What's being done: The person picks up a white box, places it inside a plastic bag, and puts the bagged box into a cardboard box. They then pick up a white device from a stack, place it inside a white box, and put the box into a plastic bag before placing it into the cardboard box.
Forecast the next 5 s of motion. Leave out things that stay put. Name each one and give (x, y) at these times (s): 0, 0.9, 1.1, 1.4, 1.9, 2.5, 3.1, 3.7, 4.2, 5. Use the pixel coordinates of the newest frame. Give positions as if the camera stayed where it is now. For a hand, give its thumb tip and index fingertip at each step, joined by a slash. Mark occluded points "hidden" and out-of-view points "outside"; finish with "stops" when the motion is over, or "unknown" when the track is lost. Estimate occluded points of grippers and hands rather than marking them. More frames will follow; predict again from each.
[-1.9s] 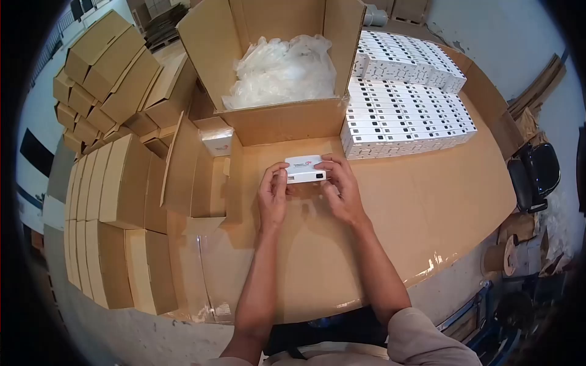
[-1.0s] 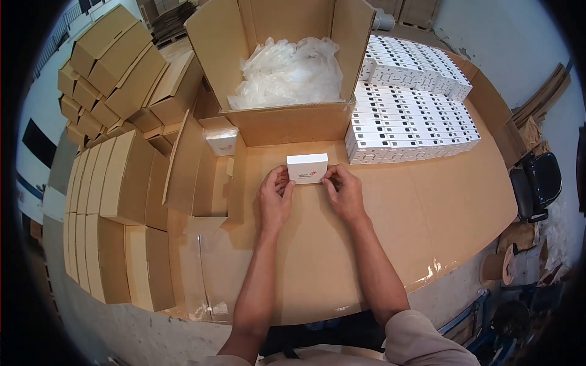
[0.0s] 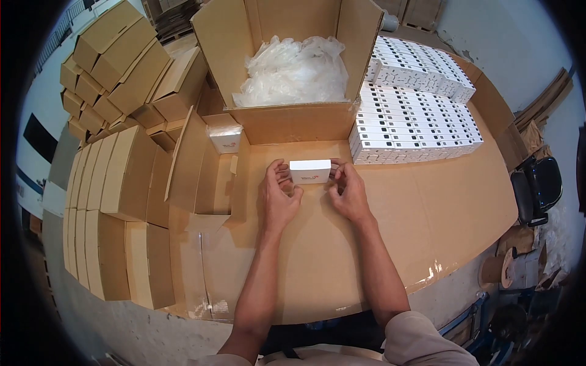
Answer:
clear plastic bag: hidden hidden hidden hidden (291, 54) (275, 52) (310, 193) (307, 197) (314, 193) (317, 198)
left hand: (295, 186)/(283, 161) (299, 78)/(300, 67) (298, 80)/(298, 67) (305, 80)/(301, 72) (307, 50)/(292, 55) (279, 53)/(269, 46) (304, 199)/(305, 183) (293, 187)/(290, 189) (315, 201)/(294, 178) (311, 204)/(308, 184)
right hand: (334, 184)/(338, 176) (338, 184)/(341, 176) (336, 185)/(339, 176) (337, 184)/(340, 175) (337, 183)/(339, 175) (341, 185)/(341, 176) (328, 200)/(326, 185) (321, 204)/(333, 207) (324, 202)/(340, 204) (323, 198)/(319, 188)

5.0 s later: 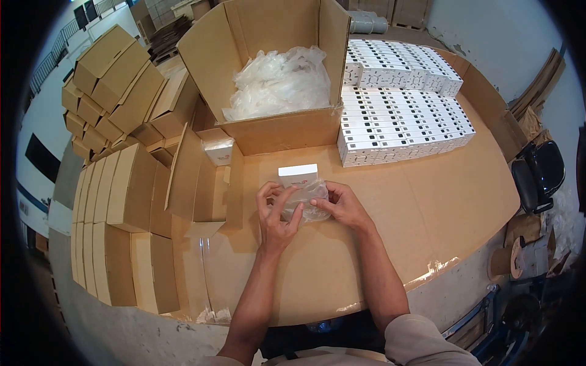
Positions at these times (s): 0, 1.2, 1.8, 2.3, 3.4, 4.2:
clear plastic bag: (305, 201) (314, 212) (292, 193) (285, 193) (299, 207) (299, 205)
left hand: (299, 206)/(294, 188) (293, 201)/(287, 208) (271, 192)/(279, 193) (264, 194)/(271, 203) (280, 193)/(285, 206) (285, 196)/(284, 198)
right hand: (311, 201)/(308, 191) (322, 182)/(323, 192) (318, 184)/(320, 188) (308, 190)/(312, 190) (324, 184)/(323, 190) (322, 183)/(321, 188)

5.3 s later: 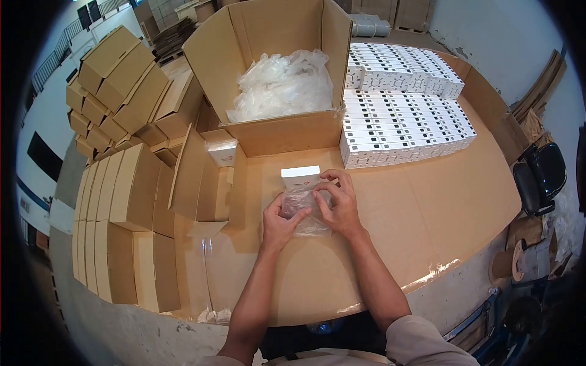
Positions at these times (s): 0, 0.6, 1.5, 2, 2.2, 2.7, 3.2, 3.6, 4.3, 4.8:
small white box with red logo: (300, 178) (300, 178) (300, 178) (300, 178) (300, 177) (311, 163) (326, 152) (312, 163) (308, 177) (304, 182)
clear plastic bag: (305, 210) (305, 213) (301, 212) (293, 198) (290, 196) (297, 198) (301, 201) (303, 203) stops
left hand: (310, 208)/(302, 196) (310, 215)/(305, 207) (311, 222)/(305, 212) (299, 212)/(291, 203) (297, 208)/(288, 200) (302, 211)/(292, 199) (304, 214)/(295, 202) (304, 216)/(295, 203) (304, 214)/(294, 202) (300, 204)/(294, 193)
right hand: (317, 195)/(318, 190) (314, 205)/(314, 198) (304, 203)/(300, 199) (322, 176)/(324, 156) (316, 181)/(314, 163) (327, 171)/(332, 156) (343, 165)/(350, 160) (333, 171)/(339, 165) (330, 175)/(335, 169) (323, 179)/(328, 174)

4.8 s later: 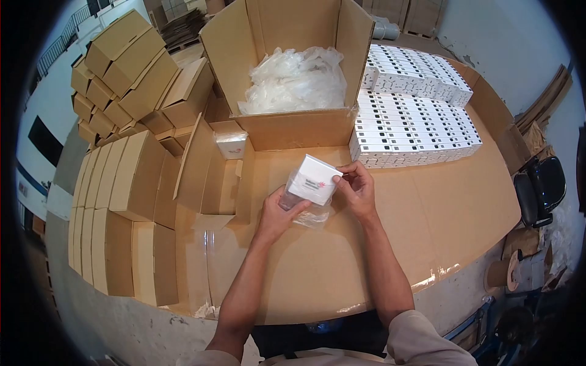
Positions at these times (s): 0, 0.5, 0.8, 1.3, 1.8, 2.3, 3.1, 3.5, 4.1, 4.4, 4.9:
small white box with red logo: (315, 179) (302, 175) (303, 176) (303, 183) (303, 188) (304, 194) (306, 198) (303, 194) (305, 199) stops
clear plastic bag: (308, 203) (299, 197) (301, 198) (304, 198) (304, 196) (306, 199) (306, 196) (303, 190) (305, 196) stops
left hand: (308, 202)/(303, 190) (292, 187)/(289, 182) (293, 188)/(291, 184) (295, 189)/(296, 188) (292, 187)/(296, 186) (278, 182)/(289, 171) (275, 185)/(290, 169) (290, 186)/(288, 170) (295, 191)/(292, 191) (295, 190)/(290, 190) (296, 185)/(290, 186)
right hand: (334, 178)/(339, 173) (313, 195)/(321, 161) (314, 192)/(323, 158) (318, 189)/(319, 165) (314, 191)/(315, 170) (317, 189)/(316, 177) (321, 187)/(321, 171) (315, 192)/(316, 169) (317, 192)/(320, 193) (318, 191)/(326, 195) (328, 193)/(329, 182)

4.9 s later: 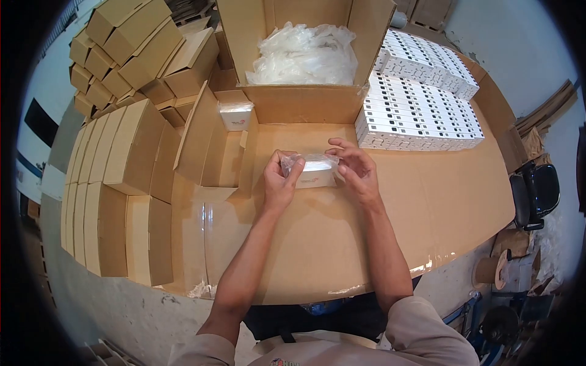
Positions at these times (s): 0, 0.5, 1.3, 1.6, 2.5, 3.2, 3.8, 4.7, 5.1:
left hand: (303, 159)/(297, 160) (303, 160)/(295, 164) (305, 162)/(297, 159) (304, 163)/(296, 156) (313, 178)/(313, 170) (307, 179)/(317, 166) (304, 173)/(309, 156) (299, 171)/(300, 157) (302, 172)/(303, 157)
right hand: (337, 169)/(339, 157) (318, 178)/(314, 165) (320, 177)/(320, 165) (320, 176)/(321, 166) (321, 179)/(321, 170) (321, 177)/(322, 168) (323, 175)/(325, 166) (323, 175)/(320, 163) (328, 174)/(326, 161)

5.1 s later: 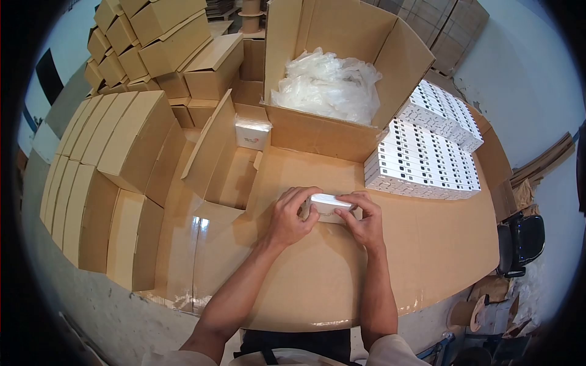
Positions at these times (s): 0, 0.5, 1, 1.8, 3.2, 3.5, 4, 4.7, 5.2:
small white box with red logo: (328, 207) (331, 194) (285, 129) (251, 125) (249, 137) stops
clear plastic bag: (328, 207) (331, 194) (285, 130) (251, 124) (250, 134) stops
left hand: (313, 206)/(317, 191) (297, 230)/(292, 205) (282, 279)/(281, 258) (283, 277)/(283, 260) (288, 264)/(289, 249) (305, 239)/(302, 215) (321, 196)/(313, 173) stops
right hand: (337, 211)/(338, 198) (344, 199)/(347, 187) (307, 140)/(308, 127) (270, 128)/(261, 115) (263, 140)/(262, 135) (268, 147)/(267, 134) (405, 145)/(402, 138) (418, 124)/(426, 106) (424, 126)/(426, 109)

